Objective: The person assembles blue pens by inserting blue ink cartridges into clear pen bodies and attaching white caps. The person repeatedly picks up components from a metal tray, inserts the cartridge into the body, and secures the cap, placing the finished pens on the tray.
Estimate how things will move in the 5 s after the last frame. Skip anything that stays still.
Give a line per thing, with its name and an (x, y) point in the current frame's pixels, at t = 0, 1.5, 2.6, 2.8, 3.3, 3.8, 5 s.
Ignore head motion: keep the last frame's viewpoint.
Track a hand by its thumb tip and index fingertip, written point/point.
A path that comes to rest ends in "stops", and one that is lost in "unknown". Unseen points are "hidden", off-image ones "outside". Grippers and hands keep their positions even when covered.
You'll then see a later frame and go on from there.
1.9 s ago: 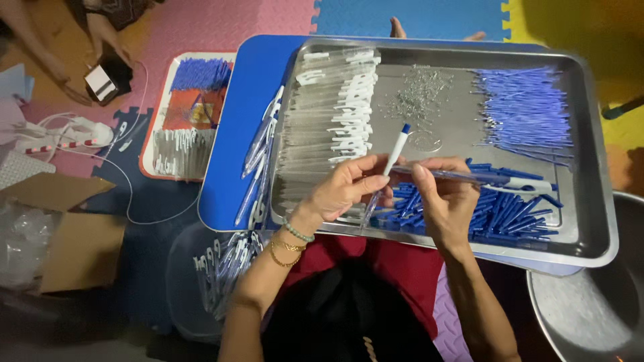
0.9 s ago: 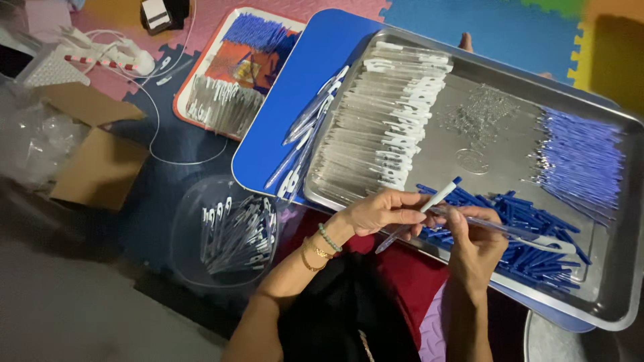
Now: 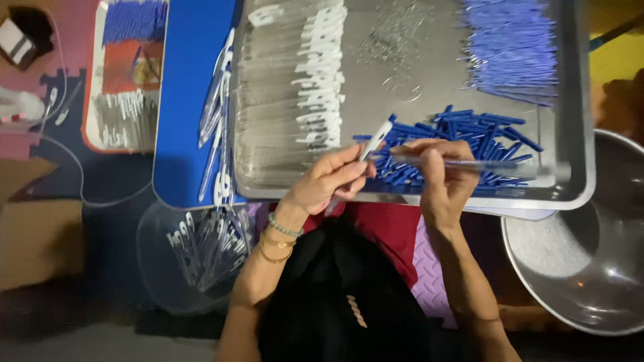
clear pen with white clip and blue button: (478, 165) (430, 158) (518, 101) (539, 91) (512, 131) (446, 121) (363, 182)
clear pen with white clip: (360, 163) (368, 189) (358, 186) (358, 182) (371, 159) (346, 108) (378, 121)
blue pen plunger: (392, 119) (389, 175) (451, 124) (471, 120) hidden hidden hidden
left hand: (363, 164)/(378, 143) (368, 191)/(395, 168) (367, 182)/(390, 156) (368, 176)/(388, 152) (386, 162)/(395, 140) (395, 129)/(389, 136) (396, 114)/(395, 89)
right hand: (424, 148)/(419, 156) (392, 175)/(385, 168) (470, 99)/(468, 110) (489, 99)/(486, 116) (473, 141)/(455, 134) (410, 132)/(397, 141) (373, 159)/(358, 145)

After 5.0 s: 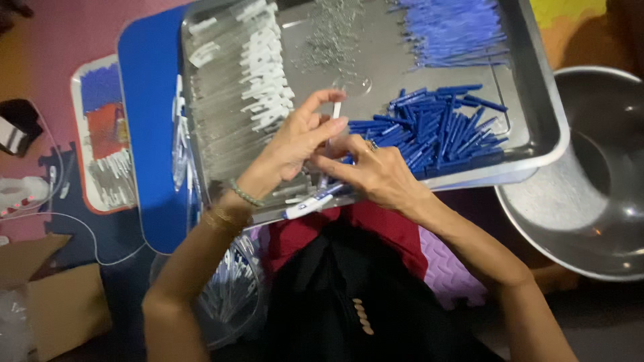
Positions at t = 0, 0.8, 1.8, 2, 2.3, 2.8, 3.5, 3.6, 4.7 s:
clear pen with white clip and blue button: (329, 195) (334, 80) (348, 82) (357, 81) (394, 61) (401, 70) (367, 109) (377, 102) (372, 52)
clear pen with white clip: (332, 131) (289, 108) (286, 72) (260, 80) (301, 109) (290, 86) (264, 96) (257, 98) (233, 113)
thin blue ink cartridge: hidden hidden (285, 70) (265, 81) (281, 86) (304, 95) (353, 117) (364, 113) (398, 68)
left hand: (345, 121)/(342, 95) (307, 113)/(297, 85) (302, 82)/(297, 60) (258, 67)/(262, 58) (309, 87)/(321, 108) (299, 77)/(311, 85) (251, 78)/(261, 75) (242, 79)/(253, 80) (229, 106)/(224, 100)
right hand: (333, 170)/(314, 160) (320, 109)/(331, 99) (333, 110)/(335, 116) (347, 108)/(345, 102) (374, 83)/(368, 86) (378, 85)/(375, 106) (359, 128)/(355, 122) (370, 122)/(371, 123) (368, 73)/(368, 67)

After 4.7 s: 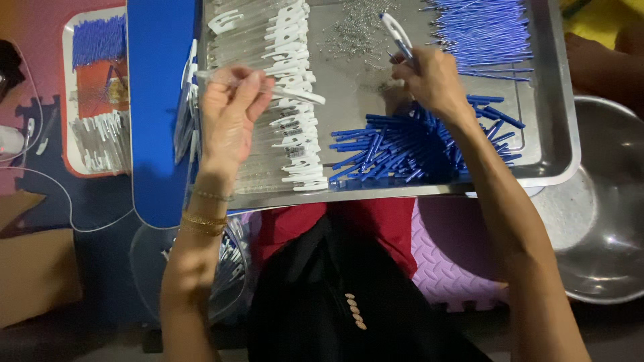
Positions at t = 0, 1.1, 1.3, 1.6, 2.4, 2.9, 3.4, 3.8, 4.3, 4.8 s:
clear pen with white clip and blue button: (404, 48) (483, 60) (472, 78) (419, 102) (366, 70) (408, 95) (437, 107) (420, 110) (411, 121) (412, 127)
clear pen with white clip: (262, 87) (239, 94) (239, 98) (256, 104) (256, 104) (256, 104) (256, 104) hidden hidden hidden
clear pen with white clip: hidden hidden hidden hidden hidden (184, 103) (175, 101) (269, 123) (315, 139) (321, 136)
blue pen plunger: hidden hidden hidden hidden hidden hidden (156, 52) (256, 58) (317, 77) (324, 79)
thin blue ink cartridge: (428, 68) (485, 68) hidden hidden hidden hidden hidden hidden hidden hidden
left hand: (255, 80)/(252, 72) (216, 85)/(196, 73) (213, 89)/(198, 77) (238, 101)/(216, 86) (197, 92)/(183, 81) (198, 88)/(182, 102) (173, 85)/(179, 81) (268, 121)/(268, 83) (314, 138)/(322, 112) (322, 144)/(328, 114)
right hand: (397, 69)/(396, 63) (487, 61)/(482, 61) (468, 77)/(468, 71) (418, 110)/(411, 99) (362, 84)/(367, 66) (392, 112)/(391, 115) (441, 103)/(408, 127) (375, 130)/(382, 115) (353, 122)/(361, 118) (351, 128)/(360, 123)

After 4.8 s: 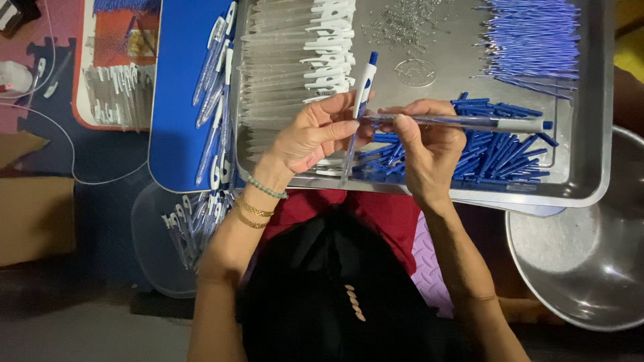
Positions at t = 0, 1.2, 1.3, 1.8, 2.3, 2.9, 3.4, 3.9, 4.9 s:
clear pen with white clip and blue button: (463, 122) (503, 194) (505, 203) (489, 150) (492, 126) (482, 123) (479, 127) (480, 140) (474, 143)
clear pen with white clip: (358, 119) (411, 219) (409, 222) (393, 162) (395, 132) (392, 137) (389, 140) stops
blue pen plunger: (373, 58) hidden hidden hidden (417, 78) (412, 87) (408, 88) stops
left hand: (358, 126)/(369, 97) (420, 231)/(421, 192) (415, 236)/(418, 199) (400, 169)/(412, 137) (412, 137)/(417, 112) (407, 142)/(406, 117) (404, 142)/(404, 120) (399, 143)/(398, 127) (397, 141)/(402, 123)
right hand: (398, 114)/(406, 110) (454, 200)/(465, 181) (460, 207)/(475, 195) (433, 147)/(442, 150) (428, 117)/(443, 119) (425, 115)/(435, 120) (419, 119)/(430, 122) (416, 124)/(428, 126) (421, 128)/(433, 130)

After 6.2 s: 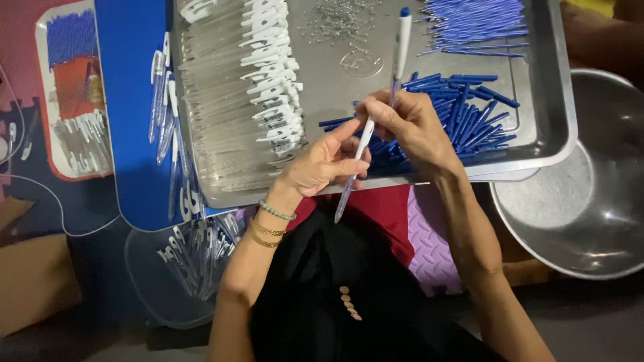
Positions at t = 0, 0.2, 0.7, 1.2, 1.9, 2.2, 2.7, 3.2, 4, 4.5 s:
clear pen with white clip and blue button: (397, 75) (400, 76) (398, 70) (399, 79) (466, 43) (414, 90) (423, 94) (575, 13) (404, 42) (381, 51)
clear pen with white clip: (356, 164) (356, 172) (360, 165) (360, 164) (359, 172) (358, 175) (354, 180) (345, 203) (325, 100) (304, 42)
blue pen plunger: (373, 113) (378, 119) (380, 114) (380, 114) (424, 85) hidden hidden hidden hidden hidden
thin blue ink cartridge: hidden hidden hidden hidden (366, 158) (365, 161) (367, 160) (507, 46) hidden hidden
left hand: (365, 168)/(366, 120) (366, 173)/(373, 125) (371, 169)/(375, 118) (373, 169)/(373, 121) (369, 175)/(381, 119) (368, 177)/(377, 122) (366, 180)/(383, 130) (357, 203)/(375, 148) (343, 105)/(354, 105) (337, 60)/(337, 60)
right hand: (366, 104)/(359, 112) (370, 105)/(367, 121) (371, 96)/(371, 111) (370, 102)/(379, 116) (439, 53)/(437, 63) (407, 108)/(411, 104) (393, 120)/(398, 120) (547, 10)/(528, 28) (394, 58)/(366, 69) (368, 69)/(350, 79)

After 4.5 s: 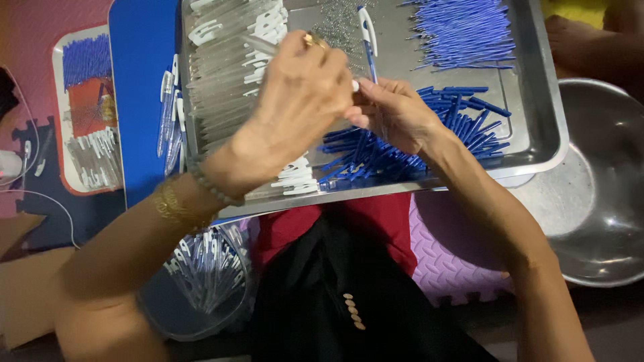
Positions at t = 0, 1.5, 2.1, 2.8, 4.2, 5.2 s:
clear pen with white clip and blue button: (372, 68) (483, 57) (454, 90) (477, 70) (426, 118) (444, 82)
clear pen with white clip and blue button: hidden (162, 118) (162, 118) (127, 125) (337, 137) (345, 162)
left hand: (331, 77)/(331, 78) (153, 102)/(147, 84) (187, 124)/(184, 123) (102, 107)/(114, 104) (346, 146)/(348, 118) (350, 171)/(360, 138)
right hand: (361, 84)/(345, 94) (462, 80)/(455, 77) (430, 108)/(426, 109) (459, 79)/(430, 97) (362, 124)/(375, 117) (400, 100)/(381, 91)

